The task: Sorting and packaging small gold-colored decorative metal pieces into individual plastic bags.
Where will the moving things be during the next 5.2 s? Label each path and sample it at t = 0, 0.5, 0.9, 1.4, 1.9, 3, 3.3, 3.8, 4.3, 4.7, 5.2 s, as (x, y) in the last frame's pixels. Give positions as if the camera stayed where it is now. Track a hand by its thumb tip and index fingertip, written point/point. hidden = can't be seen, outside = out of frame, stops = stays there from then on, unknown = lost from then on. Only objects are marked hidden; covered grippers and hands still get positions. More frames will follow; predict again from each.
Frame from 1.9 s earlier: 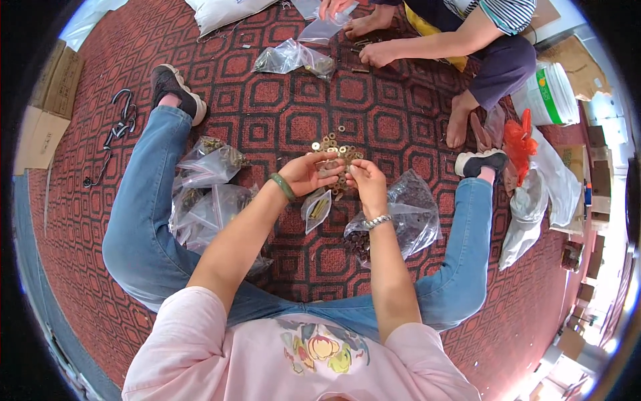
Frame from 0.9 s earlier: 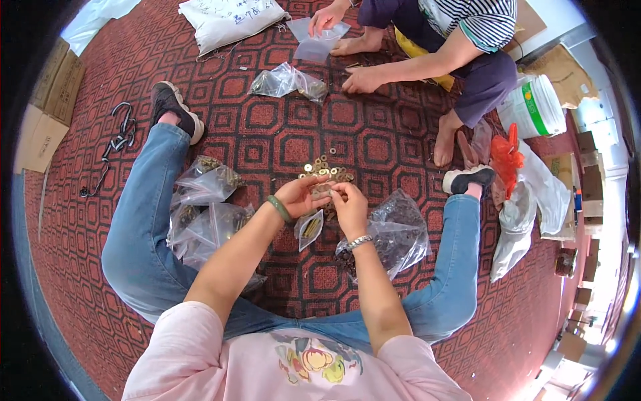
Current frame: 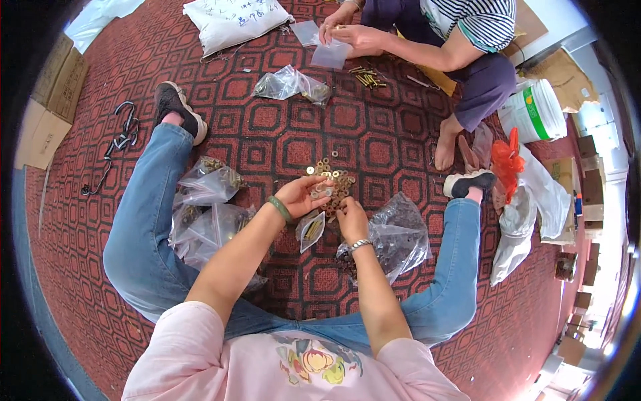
handful of gold metal washers: (320, 191) (320, 180) (319, 174) (316, 167) (318, 171) (319, 176) (324, 170) (325, 179) (325, 187) (326, 180) (322, 177)
left hand: (314, 181)/(324, 181) (310, 167)/(321, 164) (310, 158)/(323, 156) (305, 154)/(320, 151) (305, 159)/(318, 156) (308, 162)/(320, 159) (315, 160)/(327, 157) unknown
right hand: (339, 216)/(343, 209) (360, 167)/(361, 166) (344, 199)/(344, 195) (346, 199)/(345, 194) (348, 191)/(348, 186) (346, 197)/(346, 189) (348, 185)/(347, 178) (348, 190)/(346, 183) (336, 194)/(335, 188) (351, 192)/(354, 184) (334, 215)/(343, 209)

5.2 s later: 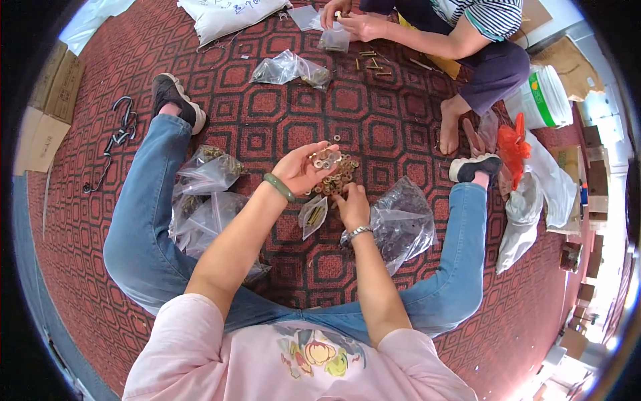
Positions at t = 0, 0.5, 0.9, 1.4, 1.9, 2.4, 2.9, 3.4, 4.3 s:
handful of gold metal washers: (324, 159) (325, 161) (328, 160) (329, 164) (331, 165) (334, 165) (335, 170) (334, 162) (332, 163)
left hand: (318, 148)/(327, 146) (317, 147)/(326, 144) (320, 146)/(329, 142) (321, 148)/(331, 144) (326, 150)/(336, 147) (323, 155)/(331, 146) (323, 168)/(331, 150) (323, 163)/(330, 144) (323, 157)/(334, 146)
right hand: (338, 198)/(347, 192) (340, 199)/(346, 196) (343, 187)/(345, 183) (353, 170)/(352, 166) (341, 175)/(344, 171) (359, 168)/(356, 165) (364, 174)/(361, 169) (358, 169)/(353, 163) (358, 172)/(357, 162)

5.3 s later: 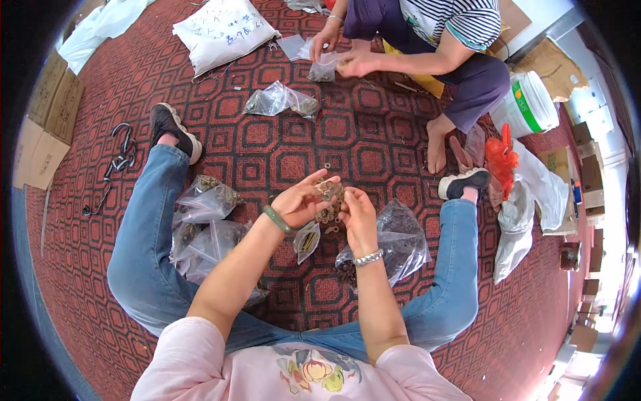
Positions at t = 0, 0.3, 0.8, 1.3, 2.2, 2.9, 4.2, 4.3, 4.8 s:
left hand: (318, 196)/(325, 172) (323, 194)/(331, 178) (319, 191)/(328, 175) (316, 193)/(328, 172) (324, 194)/(337, 182) (318, 197)/(330, 174) (314, 184)/(331, 174) stops
right hand: (348, 197)/(347, 190) (346, 194)/(344, 190) (347, 193)/(342, 193) (342, 194)/(339, 191) (349, 193)/(353, 185) (356, 195)/(354, 187) (337, 227)/(342, 223) (337, 227)/(341, 223) (348, 198)/(347, 194)

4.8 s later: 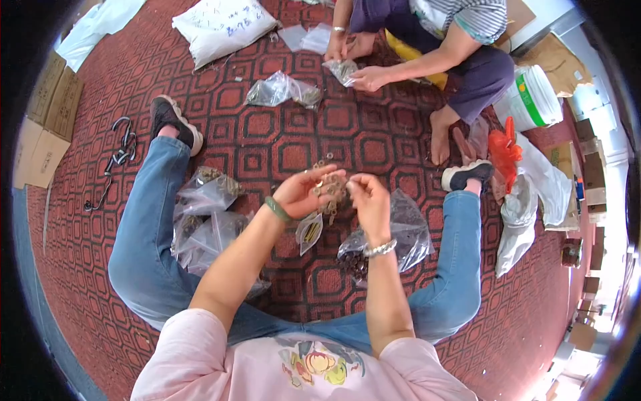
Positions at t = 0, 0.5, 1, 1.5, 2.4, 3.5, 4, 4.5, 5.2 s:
handful of gold metal washers: (330, 187) (328, 177) (326, 179) (324, 178) (326, 170) (326, 173) (326, 172) (330, 185) (311, 180)
left hand: (322, 173)/(336, 168) (316, 166)/(330, 159) (307, 159)/(330, 155) (307, 160)/(330, 153) (306, 154)/(333, 146) (305, 154)/(333, 148) (304, 153)/(332, 148) (313, 162)/(338, 159) (308, 165)/(314, 163)
right hand: (352, 188)/(351, 185) (328, 198)/(327, 191) (356, 183)/(345, 178) (344, 186)/(326, 180) (334, 197)/(337, 176) (340, 191)/(341, 174) (340, 193)/(340, 179) (349, 188)/(351, 170) (337, 215)/(342, 208)

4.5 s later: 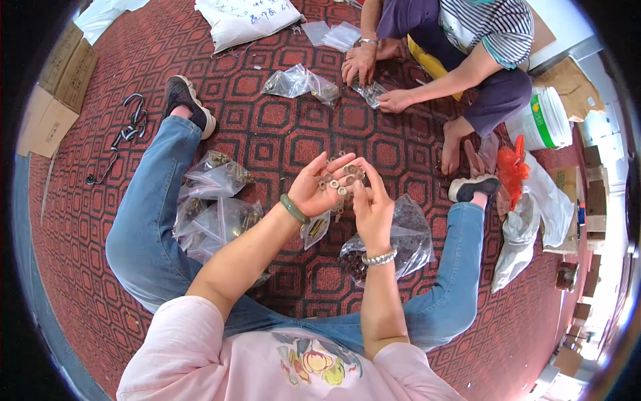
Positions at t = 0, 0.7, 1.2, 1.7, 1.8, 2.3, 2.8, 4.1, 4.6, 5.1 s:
handful of gold metal washers: (340, 180) (321, 174) (323, 191) (320, 186) (318, 187) (322, 180) (302, 229) hidden hidden hidden
small clear zip bag with brass screws: (316, 229) (316, 229) (316, 229) (316, 229) (316, 229) (315, 227) (326, 224) (310, 243) (317, 237) (314, 242)
left hand: (326, 156)/(352, 155) (320, 159)/(326, 157) (322, 170)/(327, 171) (320, 175)/(325, 175) (320, 175)/(325, 176) (325, 169)/(333, 172) (313, 220)/(320, 222) (286, 233)/(284, 232) (296, 243)/(299, 238) (300, 241)/(292, 237)
right hand: (360, 186)/(364, 168) (342, 212)/(349, 205) (343, 198)/(343, 198) (344, 203)/(346, 202) (348, 196)/(350, 197) (327, 219)/(331, 222) (323, 233)/(324, 240) (326, 242)/(330, 241) (318, 246)/(322, 245) (325, 237)/(326, 238)

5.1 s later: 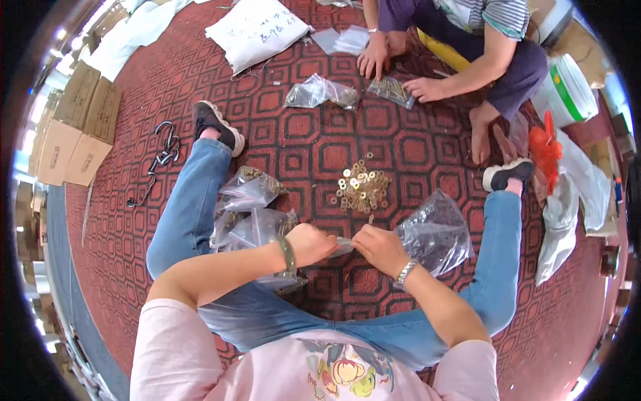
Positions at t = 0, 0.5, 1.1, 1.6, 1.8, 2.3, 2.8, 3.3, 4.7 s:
small clear zip bag with brass screws: (342, 247) (322, 236) (322, 235) (325, 235) (326, 235) (331, 233) (274, 194) (294, 213) (324, 235)
left hand: (331, 247)/(324, 244) (322, 234)/(312, 235) (315, 242)/(302, 241) (322, 240)/(310, 239) (324, 240)/(312, 238) (321, 246)/(314, 241) (271, 185)/(270, 199) (295, 203)/(287, 215) (316, 232)/(314, 238)
right hand: (355, 242)/(357, 242) (333, 226)/(332, 227) (331, 223)/(330, 223) (335, 228)/(331, 227) (335, 226)/(331, 226) (335, 231)/(334, 233) (394, 206)/(389, 204) (314, 225)/(313, 222) (329, 241)/(326, 243)

